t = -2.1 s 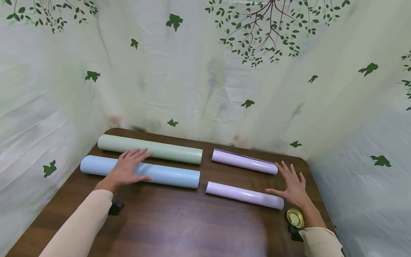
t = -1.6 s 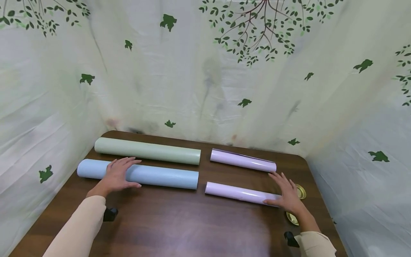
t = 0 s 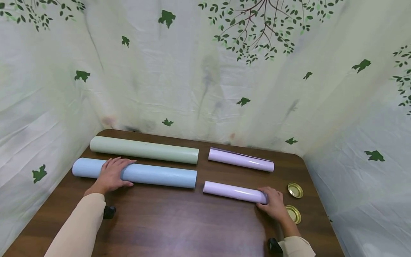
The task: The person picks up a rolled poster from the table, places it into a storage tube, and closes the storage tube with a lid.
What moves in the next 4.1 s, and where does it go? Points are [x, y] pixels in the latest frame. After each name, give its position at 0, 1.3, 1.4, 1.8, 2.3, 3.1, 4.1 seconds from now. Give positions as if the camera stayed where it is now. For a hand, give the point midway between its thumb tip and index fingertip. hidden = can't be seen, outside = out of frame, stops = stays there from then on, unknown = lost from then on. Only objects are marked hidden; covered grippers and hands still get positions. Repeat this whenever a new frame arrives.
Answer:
rolled lavender poster: [241, 193] [242, 194] [242, 194] [244, 191] [248, 190] [252, 187] [250, 185]
right hand: [251, 196] [252, 197] [253, 197] [256, 194] [260, 194] [265, 192] [265, 189]

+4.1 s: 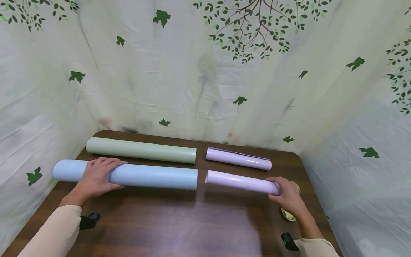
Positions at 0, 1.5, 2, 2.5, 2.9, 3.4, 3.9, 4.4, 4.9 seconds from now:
light blue storage tube: [125, 175] [132, 173] [134, 171] [134, 169] stops
rolled lavender poster: [248, 183] [229, 184] [220, 181] [214, 179] stops
left hand: [119, 175] [125, 174] [127, 171] [128, 170] [129, 169] [127, 169] [129, 170] stops
right hand: [262, 187] [247, 188] [241, 185] [236, 182] [232, 181] [225, 180] [217, 180] [209, 180] [203, 179]

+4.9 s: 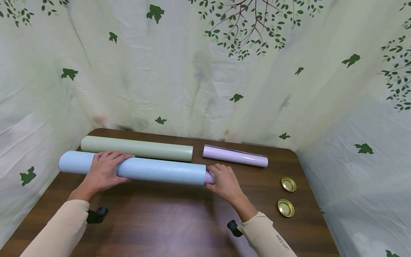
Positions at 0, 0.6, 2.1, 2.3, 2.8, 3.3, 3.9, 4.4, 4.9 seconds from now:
right hand: [200, 177] [200, 177] [226, 177] [226, 177] [225, 177] [222, 179] [218, 180] [211, 177] [205, 177]

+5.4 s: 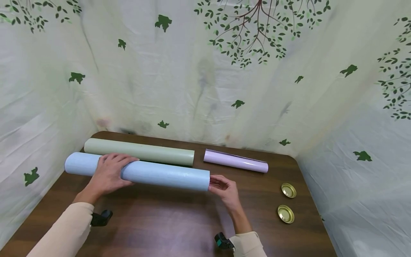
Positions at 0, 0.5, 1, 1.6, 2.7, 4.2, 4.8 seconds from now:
right hand: [203, 182] [200, 183] [202, 183] [230, 182] [282, 201] [275, 209] [278, 210]

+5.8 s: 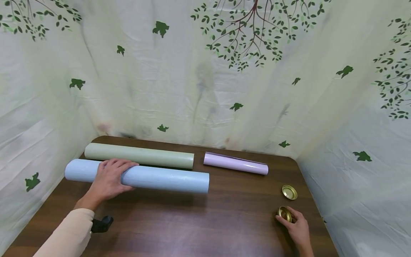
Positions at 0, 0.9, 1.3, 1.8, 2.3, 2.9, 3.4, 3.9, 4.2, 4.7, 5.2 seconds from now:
gold metal lid: [285, 215] [262, 201] [253, 195] [243, 189] [234, 184] [222, 181] [215, 182] stops
right hand: [276, 210] [252, 197] [242, 193] [233, 188] [223, 183] [214, 181] [208, 182] [205, 184] stops

